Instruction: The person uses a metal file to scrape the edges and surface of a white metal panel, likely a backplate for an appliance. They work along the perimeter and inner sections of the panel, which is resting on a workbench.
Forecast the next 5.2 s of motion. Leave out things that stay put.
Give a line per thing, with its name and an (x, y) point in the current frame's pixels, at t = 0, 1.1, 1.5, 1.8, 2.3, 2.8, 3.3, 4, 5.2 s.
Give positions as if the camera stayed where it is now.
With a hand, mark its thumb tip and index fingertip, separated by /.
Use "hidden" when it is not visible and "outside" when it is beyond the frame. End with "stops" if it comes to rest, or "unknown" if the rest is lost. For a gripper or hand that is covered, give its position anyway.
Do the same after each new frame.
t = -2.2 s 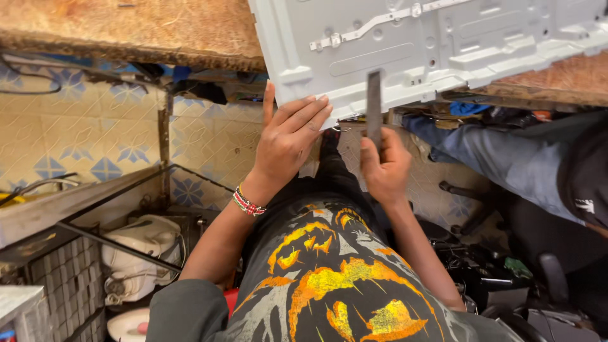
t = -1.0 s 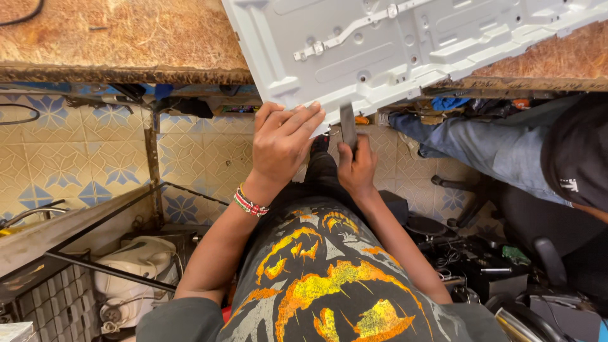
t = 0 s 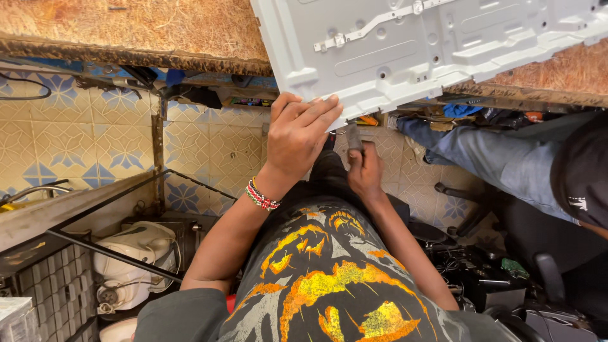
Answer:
flat metal file: (354, 143) (365, 149) (368, 165) (385, 167) (369, 136) (358, 139) (370, 124) (358, 120) (407, 148)
white metal panel with LED strips: (413, 43) (424, 43) outside outside (422, 31) (416, 44) (390, 56) (380, 63) (389, 53)
left hand: (332, 114)/(344, 103) (358, 124)/(359, 120) (360, 128)/(365, 117) (360, 134)/(358, 110) (343, 120)/(338, 113) (341, 115)/(335, 112) (343, 109)/(338, 108) (347, 115)/(342, 112) (355, 137)/(370, 100)
right hand: (355, 149)/(355, 152) (370, 167)/(363, 171) (370, 179)/(370, 176) (380, 188)/(388, 170) (374, 168)/(373, 130) (358, 171)/(351, 138) (368, 157)/(364, 122) (356, 155)/(353, 119) (403, 171)/(410, 139)

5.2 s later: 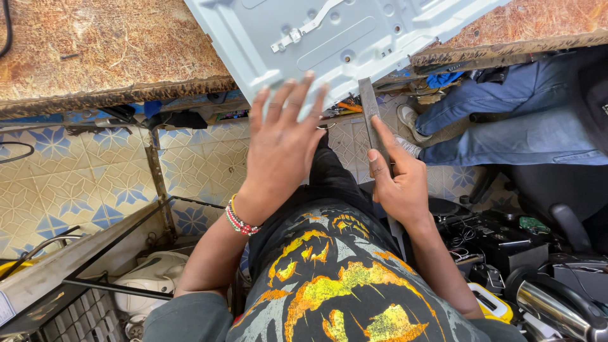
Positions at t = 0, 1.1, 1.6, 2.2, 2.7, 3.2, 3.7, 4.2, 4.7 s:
flat metal file: (374, 131) (339, 106) (391, 131) (364, 118) (351, 131) (337, 124) (360, 135) (352, 148) (350, 145)
white metal panel with LED strips: (333, 40) (326, 14) (328, 9) (326, 13) outside outside outside outside outside
left hand: (321, 130)/(326, 91) (300, 108)/(313, 92) (319, 120)/(341, 83) (316, 120)/(311, 85) (297, 112)/(306, 83) (304, 117)/(312, 89) (340, 106)/(346, 89) (358, 104)/(356, 92) (343, 115)/(341, 103)
right hand: (375, 154)/(375, 121) (343, 142)/(334, 106) (390, 156)/(395, 123) (370, 134)/(355, 132) (362, 142)/(351, 157) (350, 130)/(344, 149) (371, 144)/(362, 168) (362, 145)/(353, 170) (361, 150)/(351, 173)

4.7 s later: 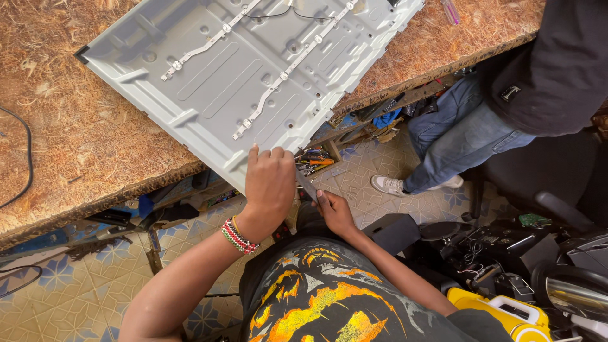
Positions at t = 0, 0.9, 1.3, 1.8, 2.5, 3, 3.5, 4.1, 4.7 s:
white metal panel with LED strips: (255, 66) (250, 88) (251, 88) (251, 89) (254, 81) (240, 76) (271, 91) stops
left hand: (288, 164)/(283, 157) (293, 161)/(305, 152) (290, 165)/(299, 154) (306, 156)/(303, 152) (306, 156)/(311, 154) (273, 162)/(271, 159) (243, 165)/(235, 164) (240, 167)/(234, 164) (235, 175)/(227, 171)
right hand: (319, 190)/(318, 211) (326, 187)/(325, 208) (327, 190)/(325, 209) (326, 190)/(323, 208) (327, 191)/(325, 211) (330, 189)/(330, 210) (324, 194)/(317, 205) (323, 195)/(315, 206) (304, 200)/(302, 197)

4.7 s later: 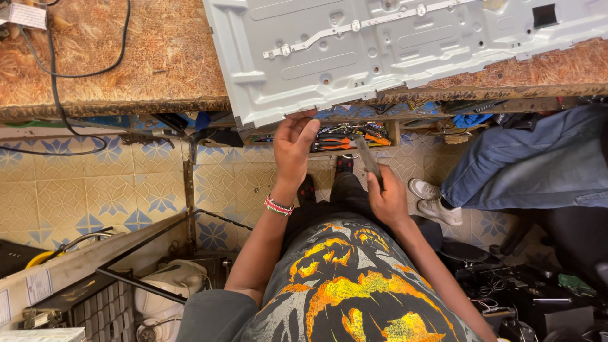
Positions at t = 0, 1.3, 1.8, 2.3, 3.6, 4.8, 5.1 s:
flat metal file: (369, 160) (344, 158) (339, 161) (342, 159) (361, 164) (364, 173) (367, 173)
white metal panel with LED strips: (399, 40) (401, 36) (400, 37) (400, 37) (386, 36) (384, 34) (379, 32)
left hand: (318, 122)/(310, 114) (308, 110)/(314, 109) (317, 114)/(316, 108) (322, 111)/(316, 108) (372, 94)/(383, 91) (404, 94)/(408, 84) (405, 96)/(402, 88)
right hand: (369, 174)/(367, 169) (348, 172)/(343, 169) (344, 174)/(340, 170) (349, 173)/(344, 169) (363, 175)/(360, 171) stops

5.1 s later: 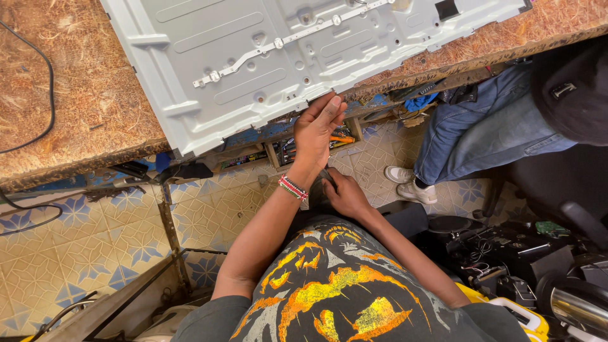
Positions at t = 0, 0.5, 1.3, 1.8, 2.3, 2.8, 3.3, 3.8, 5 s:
flat metal file: (328, 178) (327, 171) (334, 171) (332, 172) (352, 155) (486, 138) (410, 89) (405, 102) (417, 117)
white metal panel with LED strips: (299, 49) (298, 34) (294, 18) (296, 16) (299, 5) (281, 12) (278, 13) (279, 10) (282, 15)
left hand: (338, 102)/(335, 94) (341, 97)/(338, 91) (341, 98)/(339, 94) (343, 98)/(341, 94) (350, 100)/(348, 101) (343, 90)/(355, 90) (339, 84)/(357, 90) (333, 89)/(349, 91) (379, 81)/(392, 81)
right hand: (325, 181)/(324, 178) (327, 179)/(328, 175) (336, 181)/(335, 176) (336, 183)/(334, 177) (360, 169)/(359, 165) (482, 144)/(456, 148) (411, 86)/(395, 96) (409, 110)/(398, 125) (419, 122)/(402, 131)

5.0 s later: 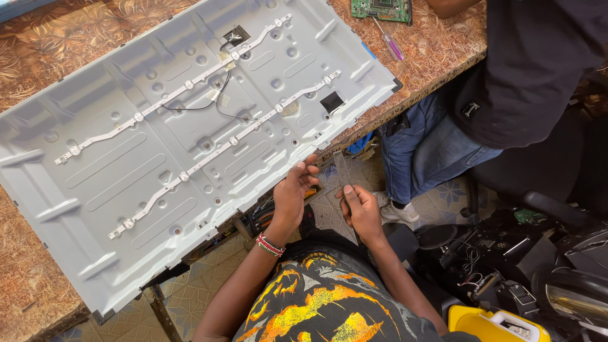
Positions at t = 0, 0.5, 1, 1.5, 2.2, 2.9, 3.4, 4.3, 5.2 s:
flat metal file: (345, 182) (341, 166) (322, 171) (339, 173) (345, 173) (359, 161) (362, 119) (381, 201) (338, 241)
left hand: (300, 165)/(313, 158) (292, 163)/(312, 156) (293, 162)/(310, 159) (293, 165)/(316, 158) (291, 163)/(314, 153) (291, 165)/(313, 156) (291, 167)/(311, 157) (305, 202)/(310, 203) (280, 255)/(288, 263)
right hand: (347, 187)/(337, 197) (345, 172)/(336, 184) (331, 175)/(327, 192) (345, 178)/(337, 191) (351, 178)/(342, 189) (363, 167)/(354, 178) (366, 126)/(355, 135) (389, 177)/(382, 179) (335, 233)/(333, 234)

